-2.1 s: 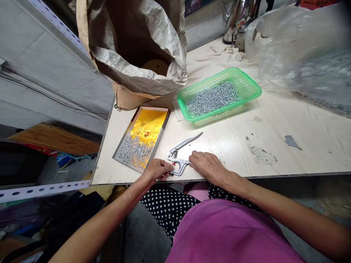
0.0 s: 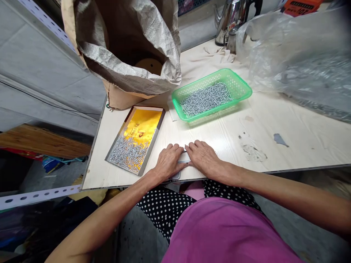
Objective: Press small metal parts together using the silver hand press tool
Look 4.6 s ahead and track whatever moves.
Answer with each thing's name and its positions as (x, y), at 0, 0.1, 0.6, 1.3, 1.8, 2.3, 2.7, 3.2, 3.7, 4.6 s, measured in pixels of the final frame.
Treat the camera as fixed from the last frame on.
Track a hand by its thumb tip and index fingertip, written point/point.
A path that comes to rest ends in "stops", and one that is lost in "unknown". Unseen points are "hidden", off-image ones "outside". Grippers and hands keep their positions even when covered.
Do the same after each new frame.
silver hand press tool: (183, 159) (183, 159) (181, 155) (169, 163) (169, 155) (172, 162) (175, 161) (174, 160) (176, 157) (177, 159)
small metal part: hidden hidden hidden hidden hidden hidden hidden (164, 166) (172, 166) (173, 170)
left hand: (189, 162)/(183, 154) (188, 162)/(182, 156) (186, 162)/(184, 150) (205, 183)/(197, 162) (186, 170)/(187, 158) (144, 145)/(145, 147) (148, 146)/(148, 148) (163, 165)/(163, 168) (175, 164)/(170, 169) (178, 168)/(173, 173)
right hand: (189, 158)/(187, 152) (189, 158)/(189, 155) (187, 158)/(189, 148) (167, 163)/(169, 163) (150, 140)/(147, 140) (182, 153)/(178, 151) (184, 163)/(181, 163) (185, 160)/(185, 161) (188, 157)/(188, 158) (189, 158)/(188, 159)

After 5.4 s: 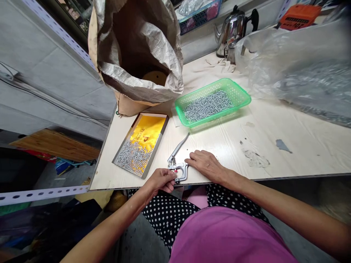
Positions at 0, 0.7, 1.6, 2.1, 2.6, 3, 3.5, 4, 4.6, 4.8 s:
left hand: (182, 174)/(175, 180) (186, 191)/(190, 188) (172, 178)/(173, 181) (186, 190)/(189, 188) (199, 182)/(204, 180) (199, 171)/(202, 170) (201, 171)/(203, 171) (171, 173)/(171, 177) (178, 175)/(174, 182) (179, 175)/(175, 181)
right hand: (191, 162)/(190, 164) (183, 148)/(179, 148) (189, 166)/(186, 162) (181, 148)/(176, 147) (178, 143)/(178, 145) (178, 144)/(178, 145) (182, 141)/(180, 144) (188, 161)/(190, 159) (194, 162)/(193, 161) (194, 161)/(193, 161)

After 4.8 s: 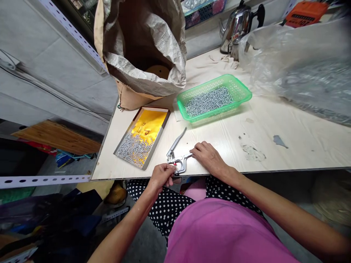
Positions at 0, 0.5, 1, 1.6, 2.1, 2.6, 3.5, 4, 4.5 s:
silver hand press tool: (179, 158) (179, 157) (180, 158) (180, 158) (187, 156) (191, 153) (179, 157) (177, 156) (181, 155)
left hand: (178, 166)/(174, 171) (180, 167)/(174, 171) (180, 167)/(175, 171) (176, 166)/(174, 172) (188, 160)/(187, 142) (194, 157)/(190, 151) (213, 177)/(207, 160) (211, 180)/(203, 156) (180, 156)/(181, 148)
right hand: (193, 154)/(193, 154) (189, 159)/(185, 145) (189, 158)/(175, 139) (189, 157)/(177, 144) (196, 160)/(184, 139) (198, 154)/(198, 151) (187, 141)/(187, 141) (163, 171)/(165, 174) (190, 120)/(186, 115)

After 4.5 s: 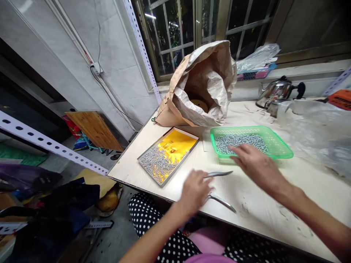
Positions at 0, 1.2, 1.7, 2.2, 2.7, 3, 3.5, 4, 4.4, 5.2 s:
silver hand press tool: (212, 187) (205, 184) (207, 179) (206, 179) (207, 187) (204, 187) (204, 187) (214, 186) (218, 185) (206, 185)
small metal part: hidden (190, 177) (200, 186) (199, 188) (198, 197) (197, 197) (196, 197) hidden hidden hidden
left hand: (211, 187)/(212, 179) (190, 174)/(188, 175) (204, 184)/(199, 189) (202, 188)/(197, 192) (204, 198)/(196, 202) (203, 198)/(196, 202) (200, 197)/(196, 202) (212, 197)/(214, 179) (217, 193)/(217, 178) (226, 209)/(227, 196)
right hand: (232, 156)/(227, 150) (218, 191)/(212, 187) (218, 184)/(213, 181) (217, 184)/(213, 182) (213, 197)/(211, 174) (215, 196)/(207, 168) (215, 194)/(213, 175) (216, 196)/(216, 179) (223, 193)/(221, 180) (231, 188)/(231, 187)

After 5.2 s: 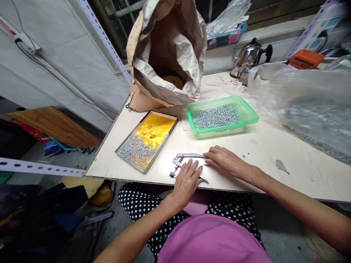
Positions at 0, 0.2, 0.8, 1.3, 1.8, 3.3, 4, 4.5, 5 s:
silver hand press tool: (184, 164) (184, 162) (183, 164) (185, 162) (188, 160) (186, 162) (186, 167) (185, 166) (194, 164)
small metal part: hidden hidden hidden hidden hidden (179, 169) (179, 176) (179, 176) hidden
left hand: (202, 180)/(203, 169) (207, 180)/(207, 175) (200, 180)/(205, 175) (176, 153)/(178, 153) (157, 144)/(154, 145) (180, 168)/(175, 172) (182, 176)/(175, 181) (179, 175)/(175, 181) (196, 173)/(197, 155)
right hand: (206, 161)/(207, 160) (210, 150)/(210, 153) (173, 166)/(174, 168) (210, 125)/(210, 123) (196, 165)/(196, 164) (196, 164)/(197, 165) (196, 174)/(192, 149) (197, 171)/(196, 156) (200, 173)/(197, 156)

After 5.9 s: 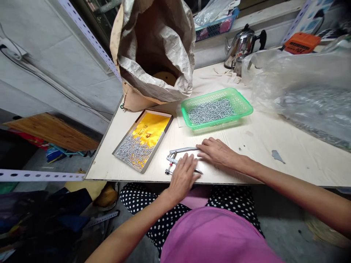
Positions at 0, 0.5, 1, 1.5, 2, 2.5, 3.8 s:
silver hand press tool: (177, 159) (175, 163) (178, 161) (182, 159) (184, 158) (182, 157) (180, 163)
small metal part: hidden hidden hidden hidden hidden (166, 147) (175, 173)
left hand: (198, 174)/(197, 160) (198, 177)/(202, 172) unknown
right hand: (198, 155)/(200, 150) (175, 160)/(175, 160) (161, 159)/(162, 160) (201, 140)/(198, 137) (196, 162)/(191, 159) (195, 161)/(189, 159) (189, 164)/(183, 147)

